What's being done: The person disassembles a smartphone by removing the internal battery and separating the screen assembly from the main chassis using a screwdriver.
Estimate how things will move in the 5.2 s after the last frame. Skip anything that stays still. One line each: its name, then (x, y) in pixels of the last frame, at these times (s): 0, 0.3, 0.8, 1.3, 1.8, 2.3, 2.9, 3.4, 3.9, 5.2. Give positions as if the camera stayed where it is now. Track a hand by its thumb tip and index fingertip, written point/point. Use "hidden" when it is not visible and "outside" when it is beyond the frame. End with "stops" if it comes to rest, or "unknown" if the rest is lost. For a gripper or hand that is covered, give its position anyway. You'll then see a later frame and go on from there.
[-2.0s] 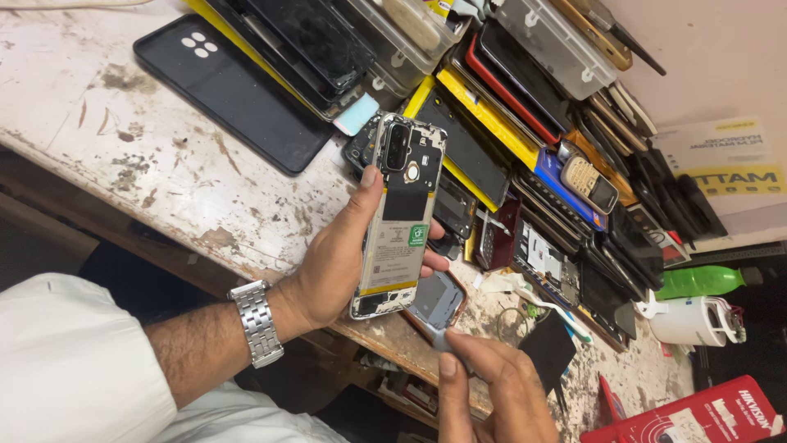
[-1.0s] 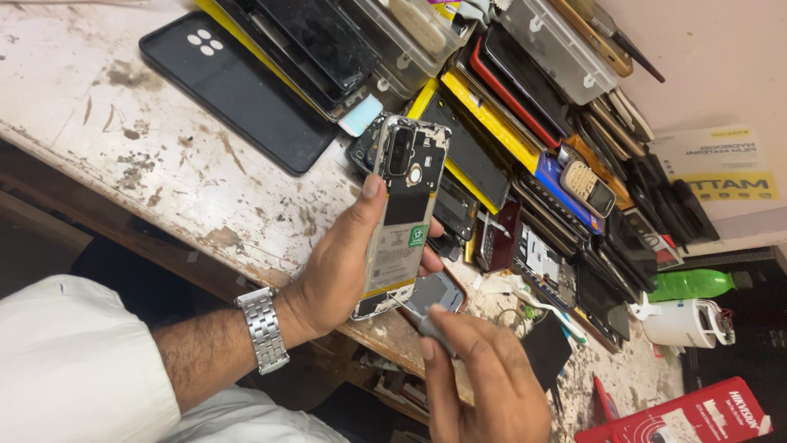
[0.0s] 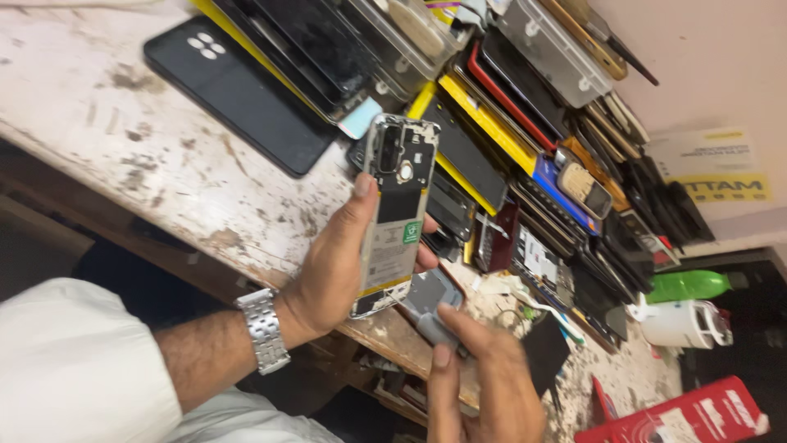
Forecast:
smartphone with back cover removed: (395, 218) (394, 219) (392, 215) (418, 241) (395, 221) (389, 214) (390, 213) (391, 213) (391, 215) (420, 240)
small silver screwdriver: (438, 330) (441, 332) (431, 325) (464, 309) (463, 351) (436, 337) (433, 336) (438, 335) (446, 337) (467, 314)
left hand: (357, 182)/(426, 211) (357, 181)/(427, 212) (354, 179)/(422, 215) (398, 211)/(445, 242) (367, 179)/(431, 193) (349, 174)/(422, 205) (352, 178)/(423, 205) (350, 176)/(424, 203) (351, 177)/(422, 205) (403, 207)/(446, 252)
right hand: (447, 342)/(454, 308) (439, 342)/(459, 319) (433, 339)/(445, 323) (461, 319)/(466, 303) (463, 358)/(473, 344) (441, 348)/(452, 336) (438, 350)/(444, 338) (436, 354)/(458, 339) (450, 344)/(466, 325) (474, 325)/(478, 309)

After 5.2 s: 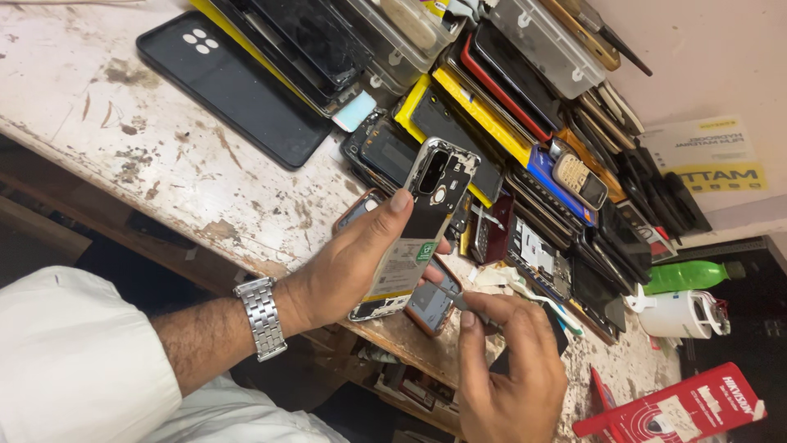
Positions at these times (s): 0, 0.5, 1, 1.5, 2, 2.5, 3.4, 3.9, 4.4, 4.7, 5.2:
smartphone with back cover removed: (416, 231) (380, 192) (382, 196) (385, 196) (383, 193) (382, 196) (385, 202) (417, 226) (404, 219) (393, 206) (393, 206)
small silver screwdriver: (465, 304) (441, 331) (426, 320) (416, 315) (431, 313) (431, 317) (419, 321) (466, 298) (483, 333) (420, 329) (411, 330)
left hand: (397, 197)/(442, 243) (332, 148)/(413, 175) (339, 157)/(418, 187) (341, 159)/(417, 183) (342, 159)/(413, 183) (342, 164)/(412, 185) (347, 166)/(410, 190) (388, 203)/(444, 221) (374, 180)/(432, 205) (357, 169)/(427, 204) (359, 171)/(427, 211)
right hand: (471, 315)/(475, 299) (451, 338)/(457, 329) (431, 326)/(440, 317) (419, 314)/(426, 299) (423, 318)/(453, 278) (421, 328)/(453, 287) (422, 331)/(428, 314) (466, 305)/(471, 292) (488, 340)/(499, 323) (429, 337)/(439, 322) (417, 333)/(427, 315)

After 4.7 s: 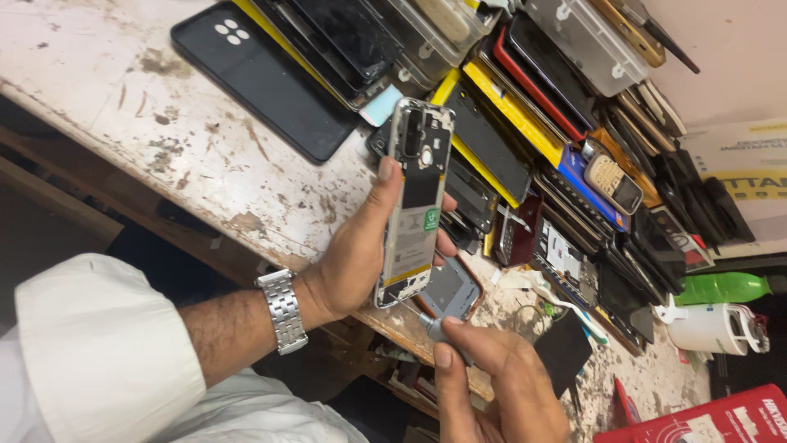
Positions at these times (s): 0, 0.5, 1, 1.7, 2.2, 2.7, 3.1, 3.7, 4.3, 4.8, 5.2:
smartphone with back cover removed: (416, 204) (416, 205) (416, 207) (415, 200) (416, 199) (422, 195) (419, 191) (444, 232) (448, 201) (453, 204) (455, 202)
small silver screwdriver: (439, 332) (429, 333) (430, 331) (431, 324) (440, 321) (447, 322) (487, 323) (492, 323) (460, 340) stops
left hand: (381, 165)/(450, 203) (384, 167)/(450, 210) (385, 166)/(451, 211) (382, 164)/(445, 204) (386, 164)/(445, 195) (395, 162)/(445, 184) (400, 157)/(441, 167) (448, 193)/(459, 193) (440, 154)/(472, 179) (444, 157)/(477, 177) (444, 158)/(469, 164)
right hand: (448, 341)/(458, 327) (435, 337)/(446, 318) (438, 328)/(450, 316) (440, 325)/(458, 295) (430, 323)/(471, 282) (440, 328)/(453, 309) (487, 337)/(498, 323) (493, 336)/(501, 320) (469, 350)/(478, 335) stops

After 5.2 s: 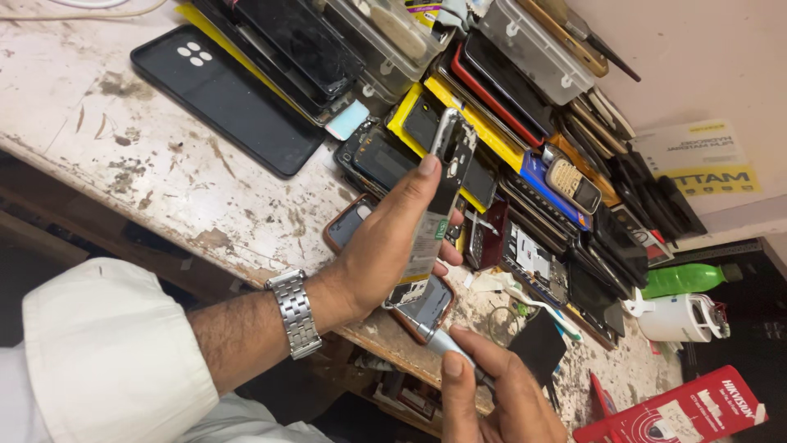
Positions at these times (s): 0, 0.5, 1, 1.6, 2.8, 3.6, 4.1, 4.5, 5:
smartphone with back cover removed: (434, 210) (439, 214) (433, 209) (445, 211) (438, 204) (431, 252) (424, 252) (464, 251) (464, 332)
small silver screwdriver: (445, 345) (444, 348) (451, 335) (467, 337) (460, 338) (502, 340) (493, 322) (491, 312) (490, 312)
left hand: (421, 168)/(446, 174) (430, 170)/(453, 178) (427, 162)/(457, 178) (443, 167)/(466, 179) (432, 157)/(461, 177) (449, 202)/(451, 207) (425, 182)/(474, 250) (437, 297)/(471, 276) (445, 273)/(539, 239)
right hand: (455, 349)/(466, 336) (464, 334)/(463, 319) (461, 335)/(466, 313) (473, 345)/(486, 319) (463, 350)/(474, 335) (506, 352)/(518, 339) (484, 320)/(504, 329) (494, 326)/(508, 326) (495, 394)/(464, 341)

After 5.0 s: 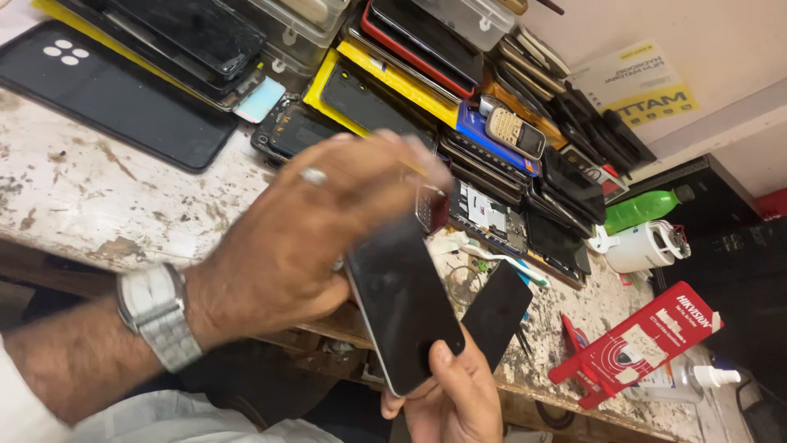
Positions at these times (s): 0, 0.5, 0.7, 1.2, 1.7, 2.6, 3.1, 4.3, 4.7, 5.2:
smartphone with back cover removed: (396, 289) (314, 193) (233, 126) (215, 128) (233, 122) (193, 103) (236, 111) (212, 123) (234, 147) (284, 163)
small silver screwdriver: (422, 266) (404, 264) stops
left hand: (362, 233)/(428, 175) (301, 197)/(324, 188) (226, 131)/(249, 131) (204, 131)/(231, 117) (222, 127)/(246, 109) (186, 117)/(213, 118) (213, 118)/(225, 103) (206, 147)/(232, 144) (238, 169)/(253, 158) (284, 201)/(293, 183)
right hand: (444, 344)/(413, 300) (348, 348)/(361, 308) (437, 316)/(442, 295) (496, 164)/(513, 138) outside outside outside (600, 98)/(621, 76) (536, 359)/(543, 350) (511, 301)/(564, 278)

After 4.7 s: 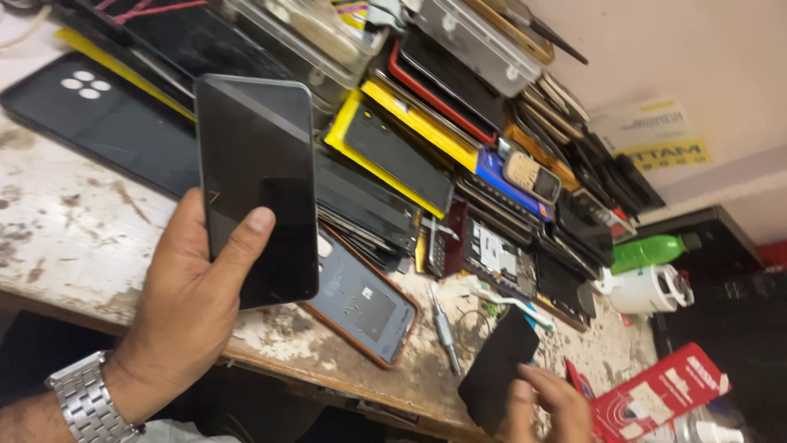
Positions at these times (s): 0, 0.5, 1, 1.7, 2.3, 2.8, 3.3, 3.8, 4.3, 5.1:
smartphone with back cover removed: (258, 191) (302, 204) (300, 202) (349, 224) (356, 213) (369, 215) (370, 213) (370, 212) (366, 214) (353, 208)
thin black flexible sheet: (498, 365) (508, 354) (530, 361) (589, 408) (426, 432) (412, 426) (403, 415) (399, 413) (370, 420) hidden
left hand: (264, 213)/(273, 199) (303, 241)/(308, 223) (299, 235)/(307, 206) (351, 241)/(363, 197) (383, 240)/(374, 187) (396, 263)/(382, 181) (393, 262)/(381, 183) (397, 269)/(372, 188) (393, 269)/(366, 184) (385, 263)/(357, 186)
right hand: (521, 384)/(527, 376) (500, 330)/(547, 309) (528, 337)/(606, 316) (635, 379)/(654, 362) (427, 331)/(427, 314) (415, 329)/(417, 318) (414, 324)/(419, 315) (411, 323)/(413, 315) stops

